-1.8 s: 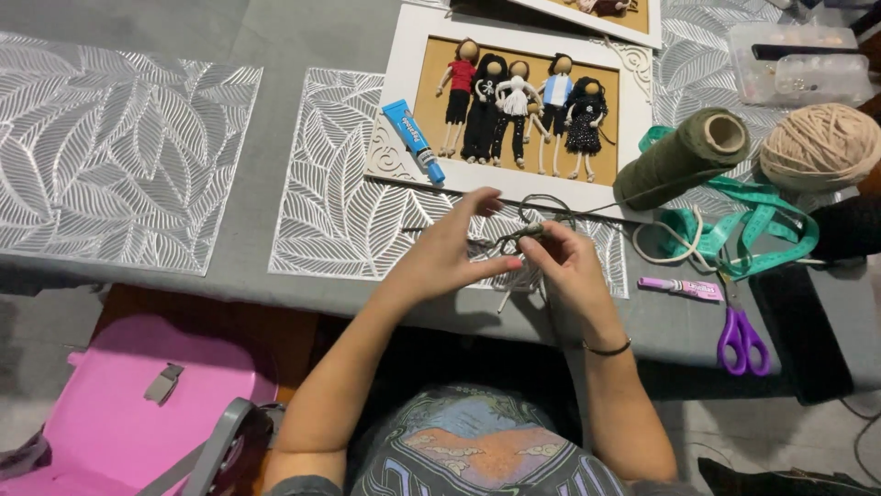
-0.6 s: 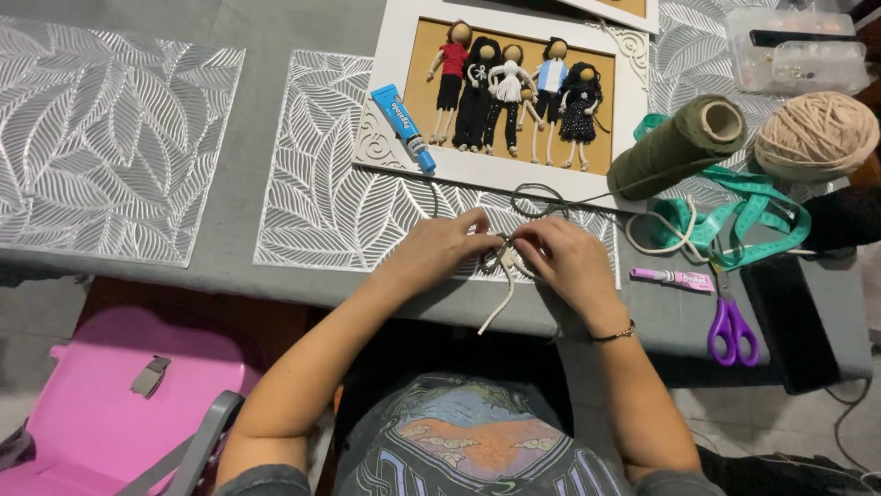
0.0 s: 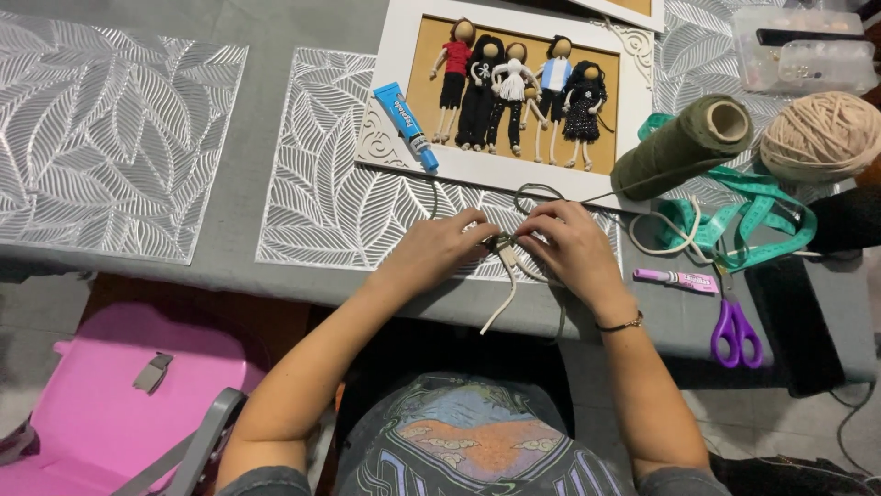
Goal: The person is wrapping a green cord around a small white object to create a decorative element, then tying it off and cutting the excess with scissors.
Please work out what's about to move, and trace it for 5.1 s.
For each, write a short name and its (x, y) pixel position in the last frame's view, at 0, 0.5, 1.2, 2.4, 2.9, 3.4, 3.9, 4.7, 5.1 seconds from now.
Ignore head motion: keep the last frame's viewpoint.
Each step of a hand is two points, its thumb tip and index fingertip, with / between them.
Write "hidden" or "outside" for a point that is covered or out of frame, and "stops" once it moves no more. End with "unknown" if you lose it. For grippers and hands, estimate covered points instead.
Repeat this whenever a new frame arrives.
olive green cord piece: (504, 240) (501, 239) (495, 241) (506, 237) (507, 236) (513, 221) (513, 222) (520, 230) (521, 232)
left hand: (483, 249)/(493, 235) (477, 241)/(478, 244) (475, 239)/(473, 239) (489, 230)/(489, 235) (489, 233)/(486, 236) (495, 226)/(496, 217) (510, 231)/(516, 203) (516, 239)/(518, 222) (512, 238)/(514, 227)
right hand: (520, 238)/(519, 230) (526, 234)/(527, 227) (501, 249)/(497, 235) (522, 232)/(524, 225) (524, 230)/(527, 226) (524, 238)/(522, 224) (515, 239)/(520, 220) (524, 236)/(519, 223) (522, 237)/(525, 217)

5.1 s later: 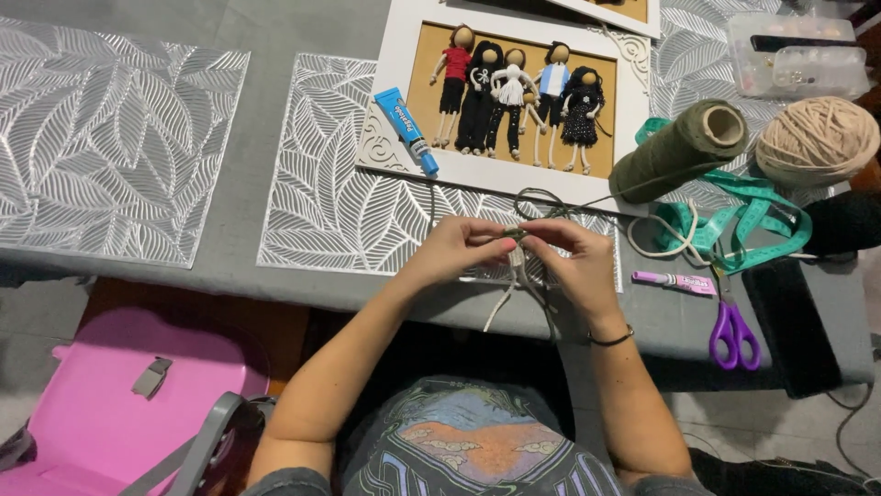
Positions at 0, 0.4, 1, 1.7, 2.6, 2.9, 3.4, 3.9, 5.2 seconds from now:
small white cord doll figure: (516, 255) (504, 242) (518, 239) (528, 238) (525, 240) (524, 240) (518, 244) (509, 246) (495, 252)
left hand: (510, 241)/(512, 230) (502, 232)/(504, 224) (514, 227)/(516, 214) (509, 239)/(511, 228) (511, 243)/(493, 229) (509, 252)/(508, 216) (514, 232)/(516, 214) (513, 231)/(515, 211) (507, 243)/(508, 221)
right hand: (520, 240)/(522, 220) (570, 238)/(569, 235) (516, 241)/(530, 234) (525, 230)/(542, 224) (524, 231)/(538, 226) (522, 229)/(537, 225) (510, 234)/(527, 228) (519, 235)/(544, 221) (593, 240)/(597, 217)

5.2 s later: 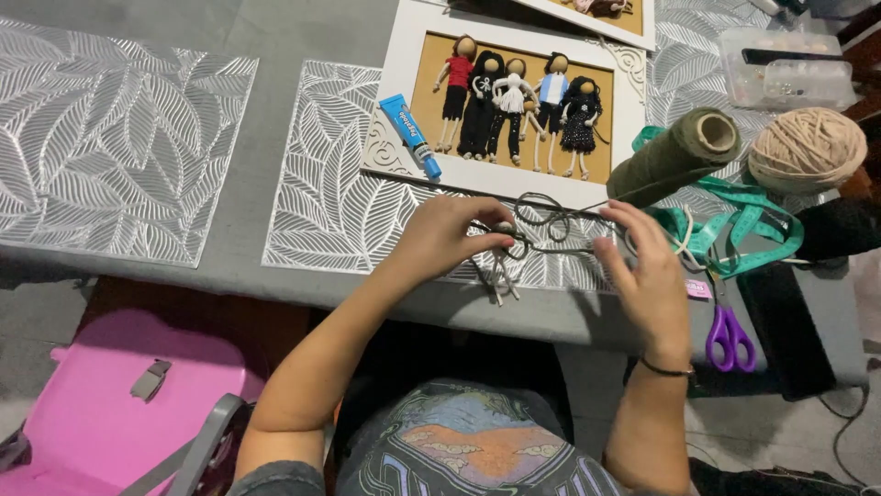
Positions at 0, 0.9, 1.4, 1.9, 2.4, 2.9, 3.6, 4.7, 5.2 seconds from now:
olive green cord piece: (520, 244) (509, 240) (511, 240) (502, 238) (499, 237) (506, 238) stops
left hand: (511, 242)/(513, 221) (494, 248)/(481, 223) (462, 234)/(459, 231) (461, 225)/(453, 222) (428, 230)/(431, 213) (439, 222)/(439, 213) (495, 236)/(497, 236) (495, 238)/(498, 236) (499, 243)/(509, 237)
right hand: (595, 240)/(598, 218) (529, 229)/(526, 223) (553, 252)/(552, 244) (509, 255)/(504, 234) (509, 255)/(504, 231) (524, 245)/(523, 240) (523, 244)/(522, 240) (520, 249)/(519, 232) (518, 244)/(514, 235)

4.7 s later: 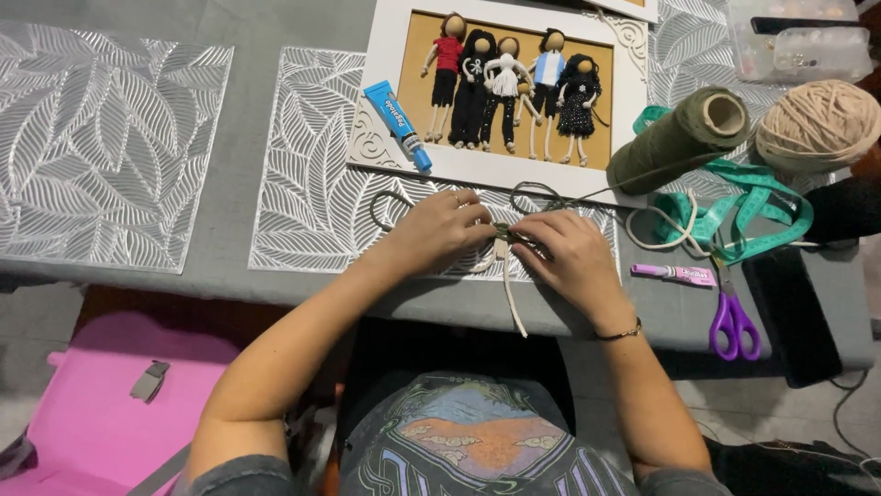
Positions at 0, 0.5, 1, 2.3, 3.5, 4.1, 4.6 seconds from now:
small white cord doll figure: (501, 247) (501, 248) (502, 246) (516, 246) (517, 249) (523, 263) (525, 264)
olive green cord piece: (504, 231) (504, 231) (503, 233) (518, 228) (518, 228) (525, 243) (522, 247)
left hand: (489, 233)/(491, 231) (493, 238)/(503, 232) (489, 230)/(487, 225) (512, 244)/(510, 229) (522, 237)/(519, 214) (526, 249)/(528, 233) (518, 262)/(527, 228)

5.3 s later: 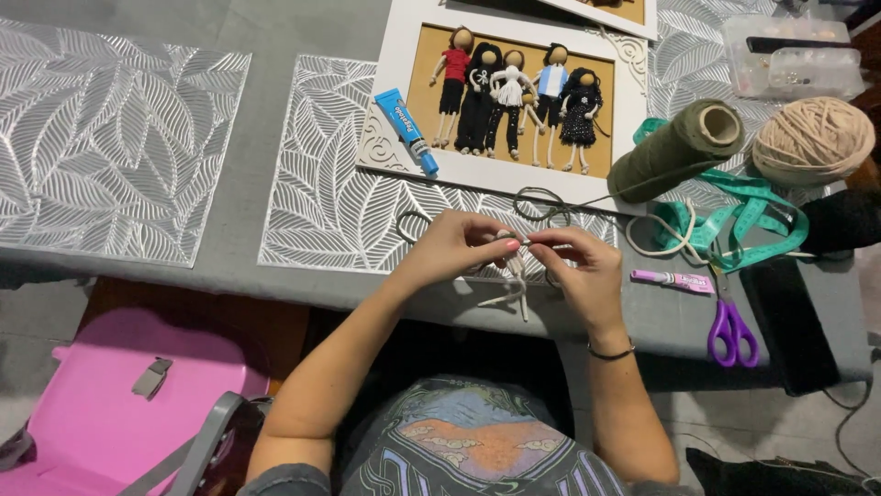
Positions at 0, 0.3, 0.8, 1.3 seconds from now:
left hand: (519, 250)/(524, 237) (527, 258)/(525, 247) (517, 227)/(522, 245) (517, 238)/(518, 241)
right hand: (527, 244)/(531, 236) (528, 244)/(529, 241) (533, 242)/(535, 239) (547, 236)/(542, 227)

